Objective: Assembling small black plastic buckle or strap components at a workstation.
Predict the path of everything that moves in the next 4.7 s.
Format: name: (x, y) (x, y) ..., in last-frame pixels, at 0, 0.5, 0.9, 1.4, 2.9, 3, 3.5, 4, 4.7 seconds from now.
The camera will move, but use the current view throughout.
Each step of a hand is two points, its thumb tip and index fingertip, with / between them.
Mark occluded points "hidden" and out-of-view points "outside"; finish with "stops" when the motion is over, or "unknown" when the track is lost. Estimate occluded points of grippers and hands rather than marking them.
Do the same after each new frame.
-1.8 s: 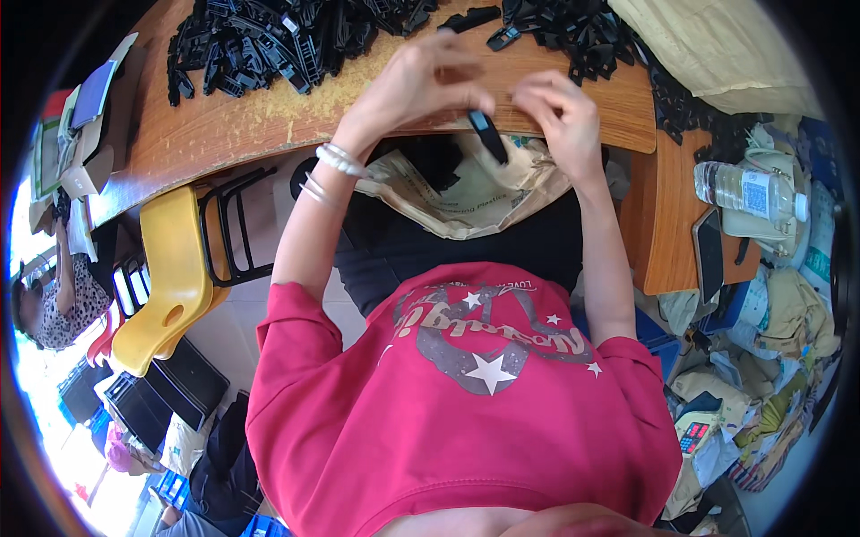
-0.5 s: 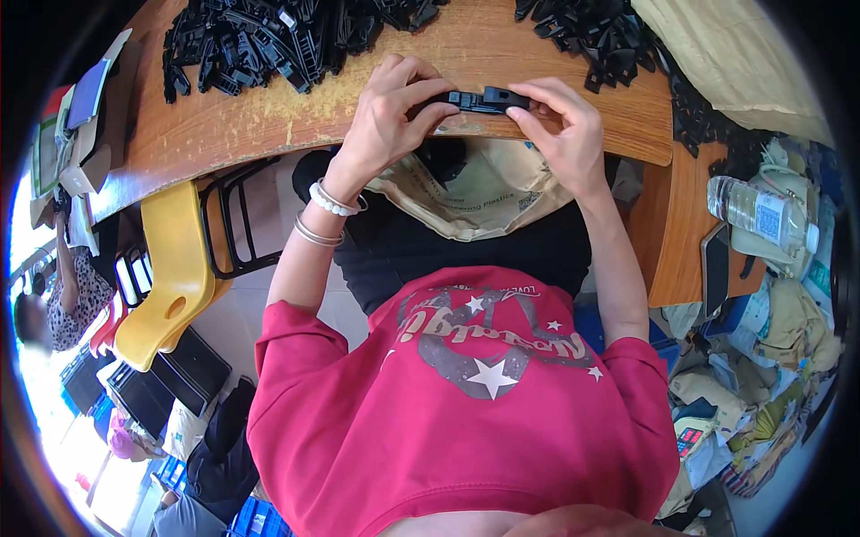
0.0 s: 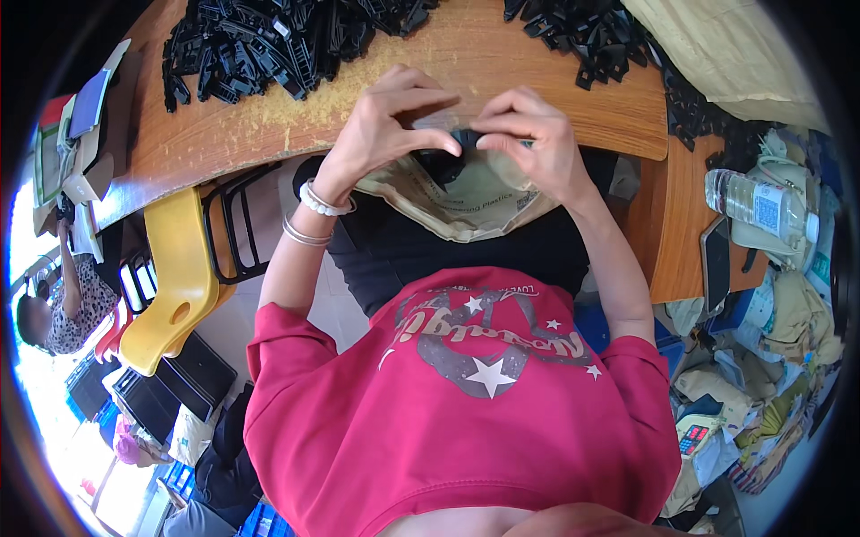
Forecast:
long black buckle base: hidden hidden hidden hidden (413, 52) (414, 49) (430, 99) (456, 122) (447, 126)
small black buckle cap: hidden hidden hidden hidden (512, 78) (504, 77) (566, 79) (499, 126) (469, 127)
left hand: (452, 135)/(452, 100) (462, 133)/(455, 103) (467, 94)/(467, 70) (465, 79)/(486, 48) (424, 65)/(409, 44) (414, 61)/(405, 46) (405, 91)/(426, 67) (434, 119)/(445, 97) (455, 141)/(453, 107)
right hand: (485, 128)/(480, 115) outside outside (536, 93)/(523, 84) (531, 89)/(525, 74) (526, 83)/(523, 73) (573, 94)/(562, 66) (503, 144)/(506, 117) (486, 132)/(487, 117)

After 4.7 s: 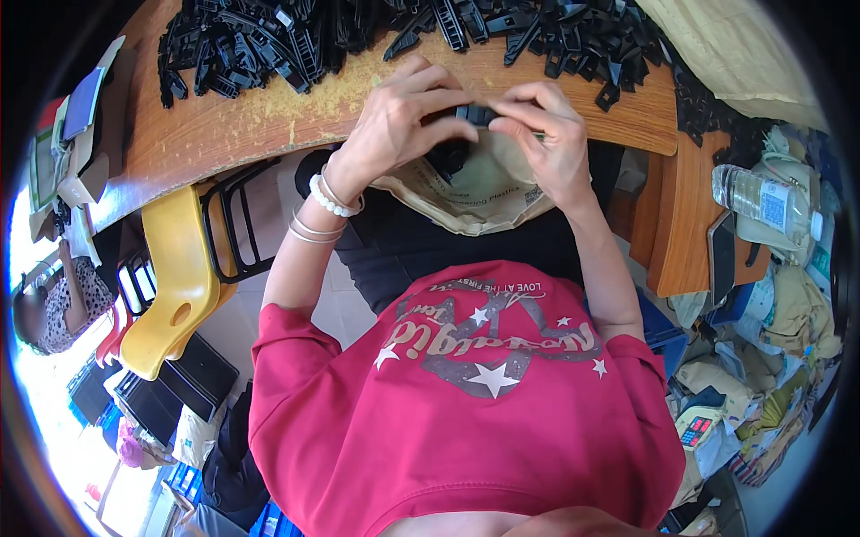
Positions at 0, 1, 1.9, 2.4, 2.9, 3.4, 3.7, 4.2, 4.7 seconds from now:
long black buckle base: (450, 26) (490, 97) hidden hidden hidden hidden hidden hidden hidden
long black buckle base: hidden hidden hidden (433, 62) (479, 95) (485, 101) (480, 152) hidden hidden
small black buckle cap: hidden (487, 57) (479, 53) (519, 70) (513, 100) (507, 102) (496, 165) hidden hidden
long black buckle base: hidden hidden hidden (467, 30) (467, 30) (467, 30) (467, 30) (501, 76) (489, 94)
small black buckle cap: hidden (493, 53) (493, 53) (493, 53) (493, 53) (493, 53) (493, 53) (546, 87) (528, 98)
left hand: (467, 130)/(465, 95) (471, 103)/(467, 81) (450, 30)/(424, 24) (424, 60)/(417, 50) (470, 102)/(472, 79) (468, 105)/(471, 88) (480, 104)/(471, 76) (478, 79)/(482, 59) (473, 100)/(473, 78)
right hand: (498, 121)/(500, 106) (538, 105)/(527, 79) (502, 59)/(498, 50) (519, 77)/(517, 57) (518, 118)/(516, 86) (518, 113)/(517, 88) (514, 96)/(508, 80) (540, 94)/(552, 69) (531, 113)/(534, 89)

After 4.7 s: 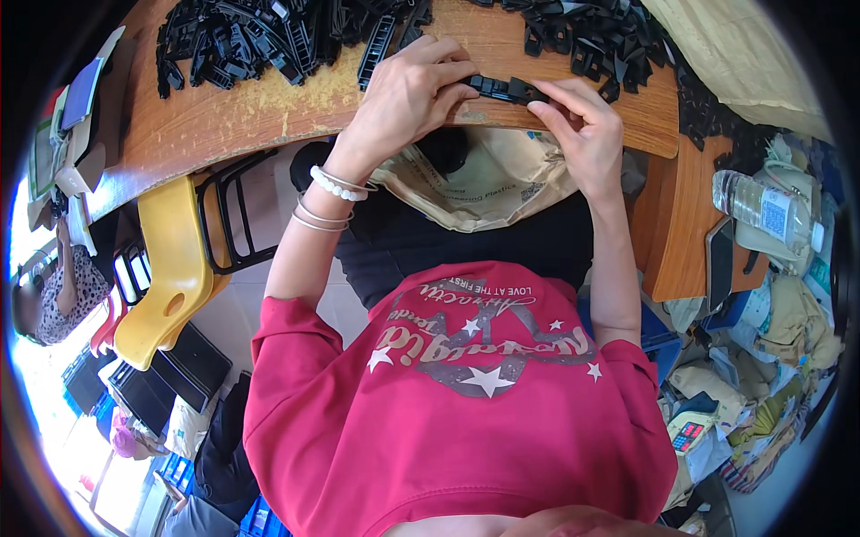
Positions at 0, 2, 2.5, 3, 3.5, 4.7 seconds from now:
long black buckle base: (376, 50) (376, 50) (376, 50) (393, 52) (464, 88) hidden
small black buckle cap: hidden (533, 46) (533, 46) (518, 42) (506, 80) hidden
left hand: (471, 93)/(471, 71) (464, 96)/(469, 77) (465, 99)/(474, 81) (382, 71)/(378, 65) (448, 97)/(448, 76) (493, 44)/(528, 16)
right hand: (530, 108)/(534, 85) (515, 97)/(517, 77) (516, 105)/(520, 88) (526, 49)/(517, 20) (512, 93)/(512, 71) (523, 103)/(528, 93)

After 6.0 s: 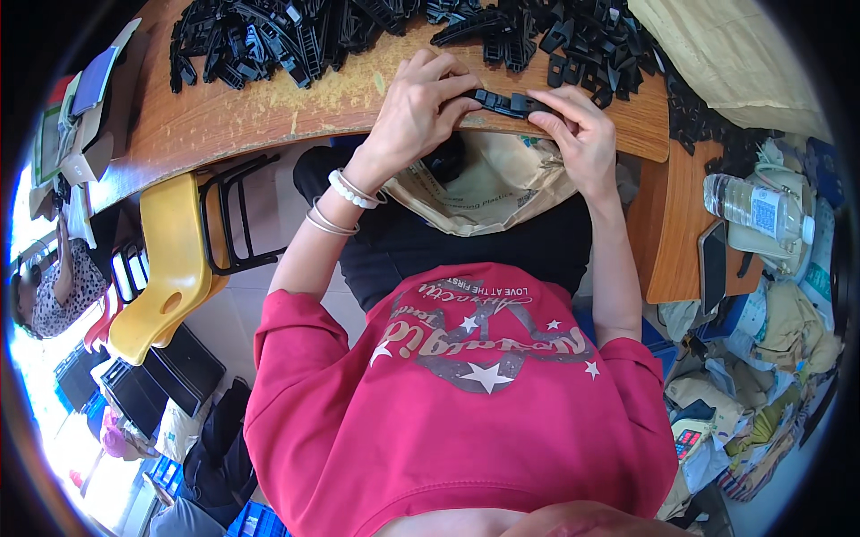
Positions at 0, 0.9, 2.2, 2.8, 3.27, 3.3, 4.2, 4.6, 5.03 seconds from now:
long black buckle base: (466, 28) (481, 28) (482, 154) hidden hidden hidden hidden hidden hidden
small black buckle cap: hidden (557, 68) (486, 171) hidden hidden hidden hidden hidden hidden
long black buckle base: hidden hidden hidden (470, 75) (478, 101) (479, 101) hidden hidden hidden
small black buckle cap: hidden hidden hidden (566, 96) (521, 104) (521, 105) hidden hidden hidden
long black buckle base: hidden hidden hidden hidden hidden hidden (510, 70) (514, 86) (494, 86)
small black buckle cap: hidden hidden hidden hidden hidden hidden (575, 79) (561, 75) (530, 87)
left hand: (475, 105)/(479, 87) (473, 40)/(476, 17) (469, 92)/(472, 71) (471, 81)/(454, 49) (461, 106)/(463, 84) (461, 106)/(463, 84) (482, 95)/(508, 76) (517, 81)/(520, 67) (476, 89)/(480, 69)
right hand: (533, 118)/(530, 93) (546, 71)/(558, 67) (552, 111)/(558, 101) (559, 101)/(567, 82) (521, 119)/(525, 96) (521, 119)/(524, 96) (563, 75)/(576, 68) (571, 85)/(559, 67) (532, 101)/(533, 79)

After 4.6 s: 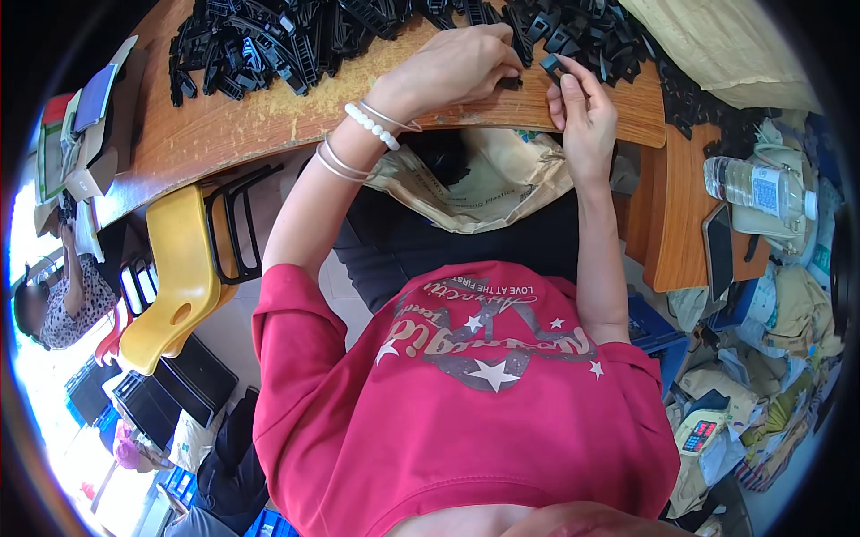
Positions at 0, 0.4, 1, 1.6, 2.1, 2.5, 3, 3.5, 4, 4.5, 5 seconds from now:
long black buckle base: (508, 81) (489, 82) (490, 139) hidden hidden hidden hidden hidden hidden hidden hidden
small black buckle cap: (554, 67) (523, 81) (508, 143) hidden hidden hidden hidden hidden hidden hidden hidden
long black buckle base: hidden hidden hidden (475, 70) (491, 101) (494, 118) hidden hidden hidden hidden hidden
small black buckle cap: hidden hidden hidden (577, 69) (528, 101) (511, 120) hidden hidden hidden hidden hidden
long black buckle base: hidden hidden hidden (519, 37) (519, 37) (519, 37) (502, 72) (493, 92) (497, 91) (487, 96) hidden
small black buckle cap: hidden hidden hidden (551, 59) (551, 59) (551, 59) (560, 75) (545, 85) (536, 87) (509, 97) hidden
left hand: (510, 75)/(513, 62) (471, 86)/(473, 66) (490, 120)/(485, 86) (484, 95)/(469, 79) (478, 107)/(480, 87) (490, 124)/(491, 94) (494, 92)/(492, 63) (475, 97)/(475, 76) (478, 100)/(479, 78) (480, 100)/(482, 81) (499, 73)/(514, 58)
right hand: (564, 76)/(551, 59) (526, 95)/(526, 73) (528, 111)/(523, 97) (560, 84)/(574, 67) (536, 115)/(535, 93) (521, 120)/(517, 103) (549, 86)/(554, 71) (547, 96)/(550, 73) (540, 108)/(540, 83) (516, 106)/(516, 89) (557, 81)/(567, 64)

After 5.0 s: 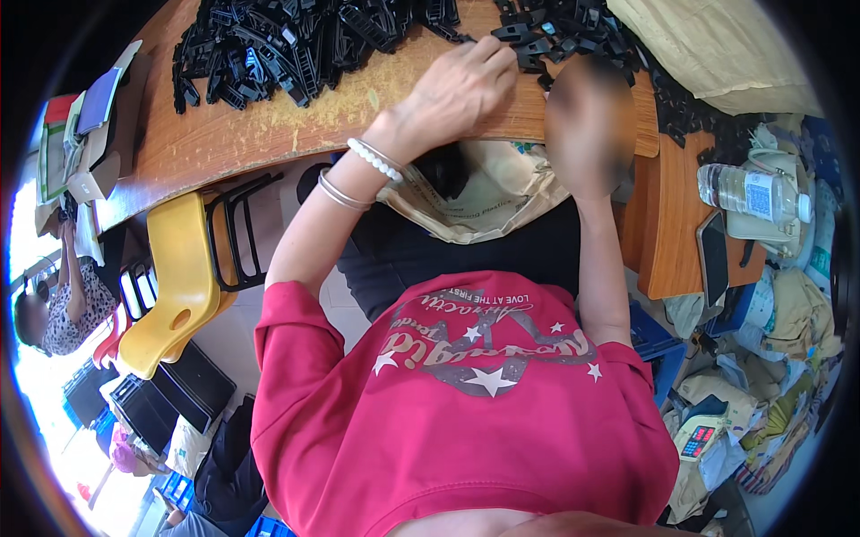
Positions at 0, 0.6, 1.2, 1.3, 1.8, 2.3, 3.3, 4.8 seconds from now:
long black buckle base: hidden (474, 92) (469, 155) hidden hidden hidden hidden hidden
small black buckle cap: (546, 82) (511, 96) (481, 170) hidden hidden hidden hidden hidden
small black buckle cap: hidden hidden (534, 51) (529, 56) (511, 74) (476, 92) hidden hidden
left hand: (492, 85)/(507, 70) (454, 95)/(454, 77) (450, 60)/(453, 45) (446, 52)/(451, 36) (443, 105)/(438, 84) (440, 102)/(449, 84) (472, 84)/(455, 23) (499, 134)/(508, 117)
right hand: (550, 92)/(560, 75) (519, 108)/(517, 83) (528, 87)/(526, 76) (526, 71)/(530, 56) (507, 84)/(512, 64) (487, 98)/(478, 80) outside (542, 63)/(561, 61)

